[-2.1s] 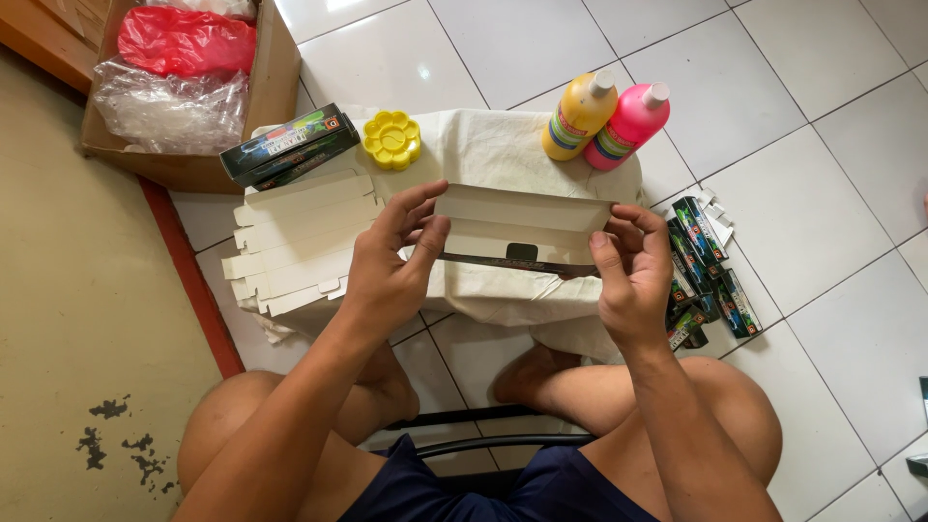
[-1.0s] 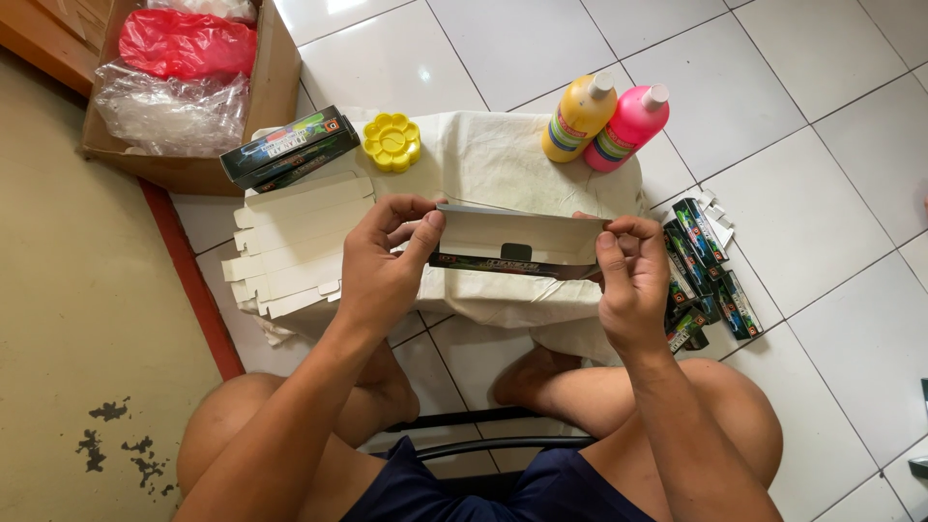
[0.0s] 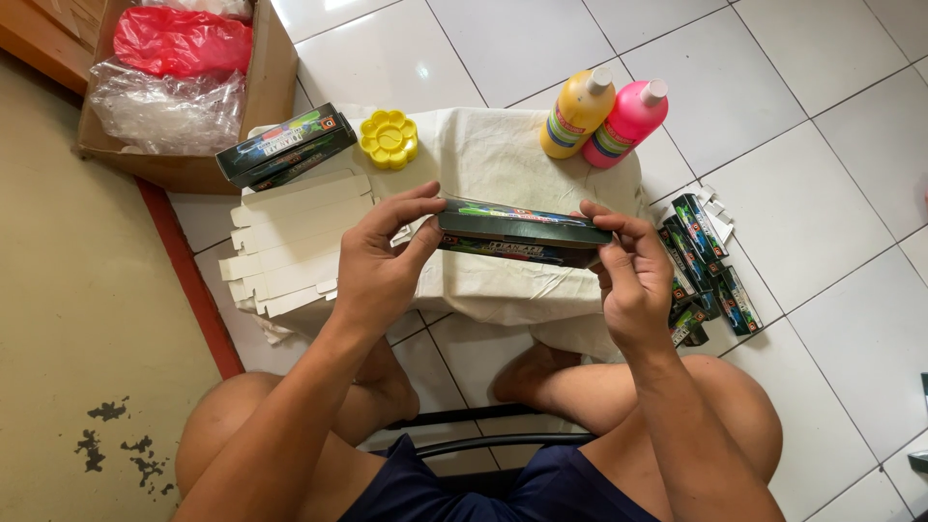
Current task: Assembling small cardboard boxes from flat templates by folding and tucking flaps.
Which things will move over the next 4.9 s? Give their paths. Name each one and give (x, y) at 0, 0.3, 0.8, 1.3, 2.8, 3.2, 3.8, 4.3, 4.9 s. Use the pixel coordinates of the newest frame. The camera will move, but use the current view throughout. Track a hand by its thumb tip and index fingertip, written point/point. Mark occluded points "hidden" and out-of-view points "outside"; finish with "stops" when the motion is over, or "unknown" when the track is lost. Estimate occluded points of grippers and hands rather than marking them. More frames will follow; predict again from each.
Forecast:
black printed cardboard box: (519, 233) (519, 233) (513, 232) (519, 235) (472, 252) (484, 258) (504, 235) (508, 244) (499, 249)
left hand: (437, 221)/(440, 201) (434, 221)/(442, 202) (427, 208)/(422, 188) (426, 205)/(426, 188) (390, 188)/(415, 201) (414, 199)/(429, 188) (423, 215)/(435, 205) (429, 221)/(446, 213) (466, 243)/(468, 227)
right hand: (609, 237)/(600, 225) (612, 238)/(601, 227) (605, 261)/(592, 230) (611, 250)/(619, 232) (553, 302)/(541, 291) (561, 287)/(555, 284) (589, 243)/(597, 217) (596, 241)/(586, 231) (579, 249)/(572, 235)

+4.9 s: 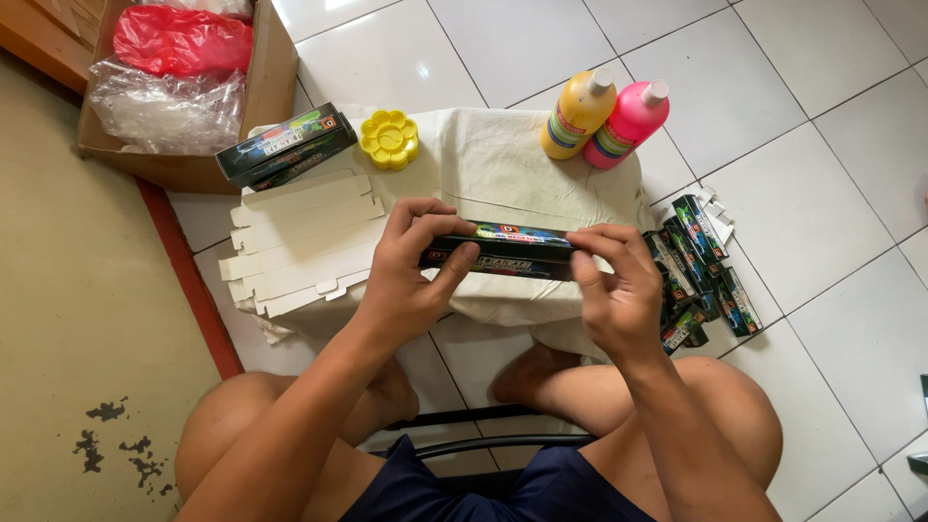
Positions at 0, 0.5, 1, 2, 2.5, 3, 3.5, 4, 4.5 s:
black printed cardboard box: (502, 249) (501, 253) (511, 257) (513, 255) (705, 227) (675, 262) (661, 257) stops
flat printed box template: hidden hidden hidden hidden hidden hidden hidden (344, 257) (336, 238)
left hand: (467, 244)/(469, 227) (477, 253)/(485, 239) (486, 256)/(510, 237) (484, 258)/(494, 246) (427, 222)/(418, 184) (344, 203)/(340, 212) (333, 194)/(327, 192) (333, 190)/(325, 185) (352, 210)/(332, 172)
right hand: (580, 250)/(573, 235) (563, 255)/(558, 239) (574, 258)/(568, 239) (537, 287)/(542, 243) (712, 261)/(729, 243) (676, 275)/(699, 259) (403, 255)/(406, 245) (377, 260)/(389, 253) (367, 205)/(381, 200)

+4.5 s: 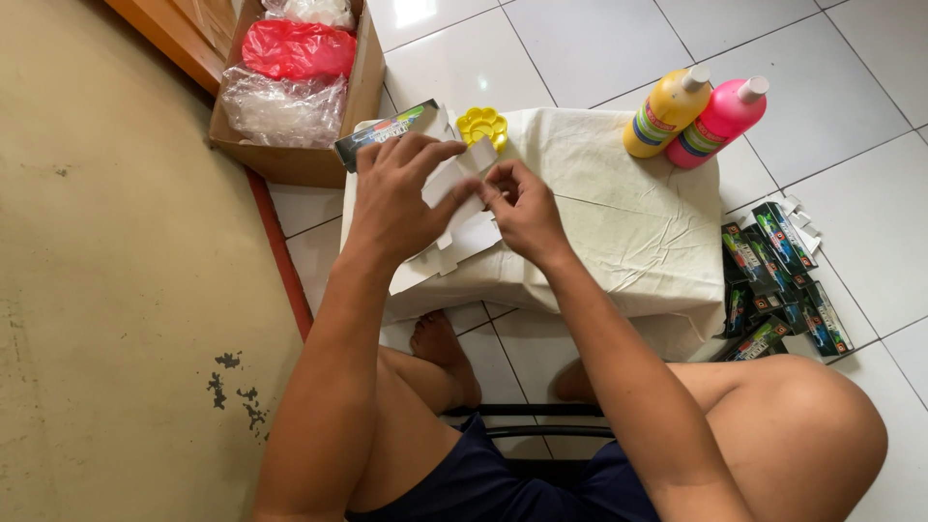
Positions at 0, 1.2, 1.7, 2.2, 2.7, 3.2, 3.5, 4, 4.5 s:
flat printed box template: (452, 210) (523, 157) (535, 162) (616, 157) (711, 162) (651, 200) (644, 203) (604, 189) (598, 190)
flat printed box template: (435, 200) (463, 162) (474, 181) (443, 184) (419, 214) stops
left hand: (478, 180)/(464, 146) (477, 169)/(451, 169) (480, 168)/(461, 187) (435, 170)/(419, 174) (468, 248)/(474, 234) (592, 243)/(561, 173) (609, 250)/(591, 203) (554, 215)/(543, 213) (561, 220)/(551, 221)
right hand: (476, 184)/(487, 181) (527, 181)/(542, 178) (547, 179)/(559, 198) (642, 166)/(650, 170) (746, 180)/(752, 181) (697, 219)/(699, 214) (669, 238)/(672, 235) (611, 257)/(623, 232) (626, 231)/(669, 179)

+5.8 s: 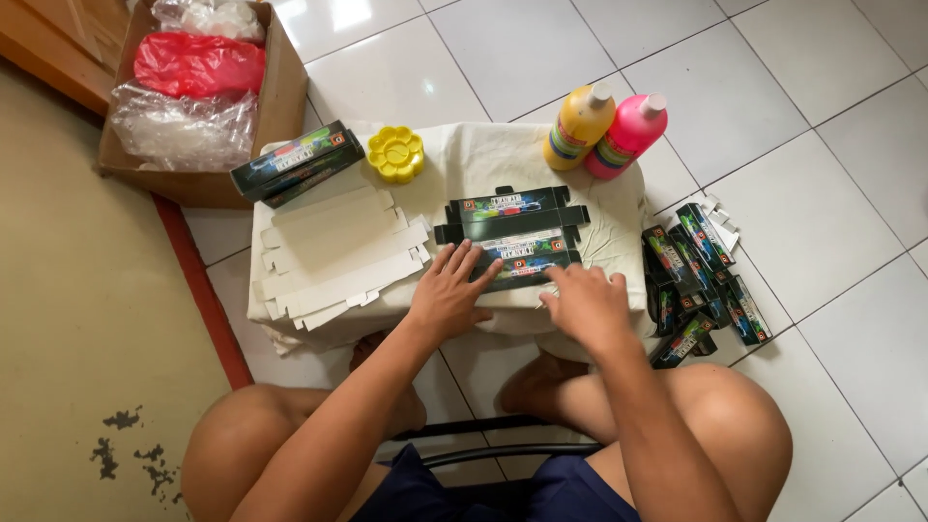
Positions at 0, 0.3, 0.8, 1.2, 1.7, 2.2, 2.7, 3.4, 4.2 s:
left hand: (493, 319)/(500, 265) (481, 317)/(497, 265) (491, 316)/(494, 271) (492, 313)/(493, 279) (487, 292)/(481, 284) (490, 295)/(480, 290) (494, 288)/(487, 284) (506, 320)/(511, 290) (506, 326)/(517, 294)
right hand: (545, 296)/(548, 275) (519, 314)/(520, 243) (522, 310)/(509, 279) (508, 316)/(517, 270) (528, 296)/(524, 291) (528, 293)/(527, 288) (520, 292)/(522, 287) (524, 327)/(518, 290) (523, 320)/(523, 295)

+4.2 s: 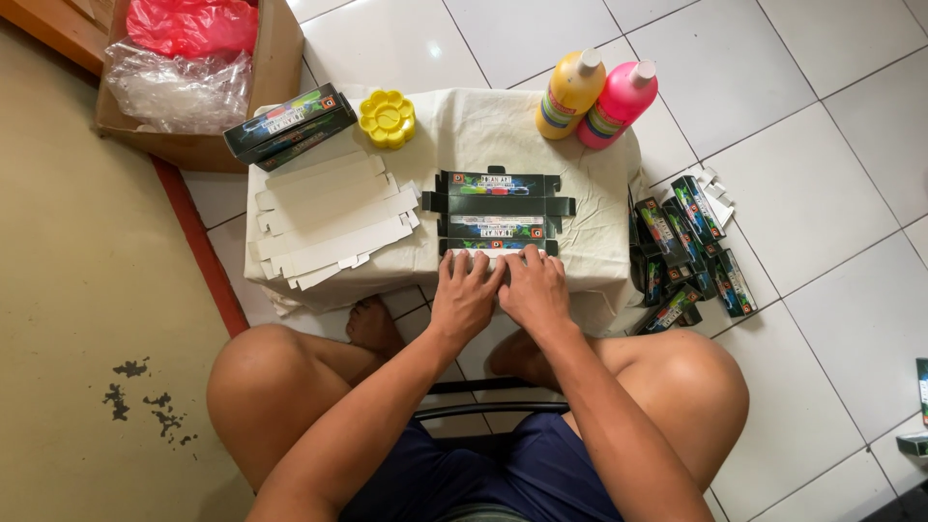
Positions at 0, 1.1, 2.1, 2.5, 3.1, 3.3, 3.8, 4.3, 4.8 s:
left hand: (490, 290)/(501, 260) (486, 294)/(490, 262) (485, 349)/(482, 285) (485, 310)/(487, 254) (479, 287)/(491, 250) (475, 285)/(489, 251) (481, 284)/(491, 248) (478, 285)/(498, 248) (484, 282)/(501, 249)
right hand: (507, 285)/(508, 261) (496, 298)/(503, 260) (524, 254)/(519, 247) (523, 238)/(518, 228) (501, 268)/(494, 259) (508, 269)/(512, 251) (501, 270)/(498, 248) (516, 268)/(525, 249) (503, 285)/(513, 248)

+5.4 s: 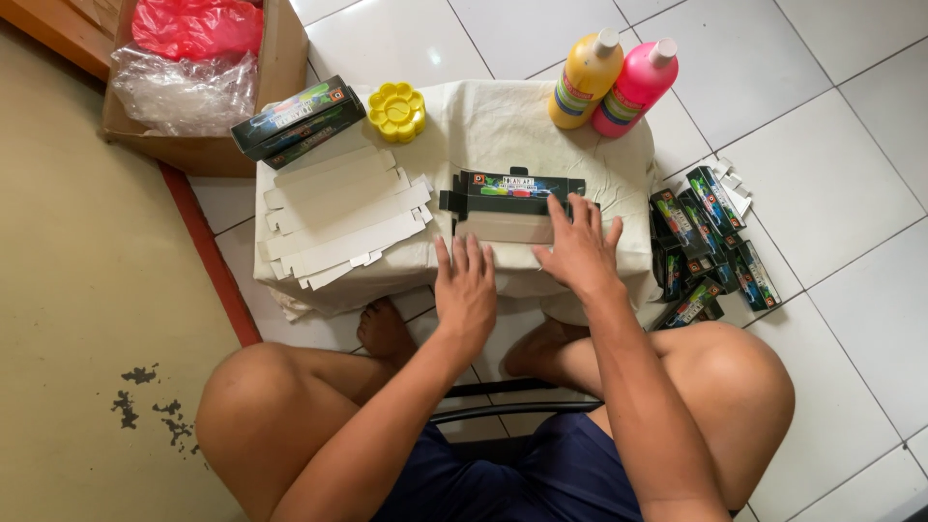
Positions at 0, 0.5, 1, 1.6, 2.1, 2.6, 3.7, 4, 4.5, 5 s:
left hand: (492, 288)/(488, 249) (513, 343)/(507, 284) (511, 290)/(521, 231) (510, 285)/(516, 236) (494, 270)/(495, 232) (497, 279)/(503, 233) (484, 277)/(501, 235) (486, 288)/(495, 239) (495, 300)/(496, 243) (494, 280)/(502, 216)
right hand: (536, 249)/(551, 201) (557, 250)/(544, 240) (555, 228)/(536, 206) (522, 259)/(516, 224) (535, 263)/(544, 238) (544, 254)/(541, 241) (558, 223)/(584, 186) (548, 231)/(575, 167) (572, 258)/(551, 239) (565, 235)/(552, 216)

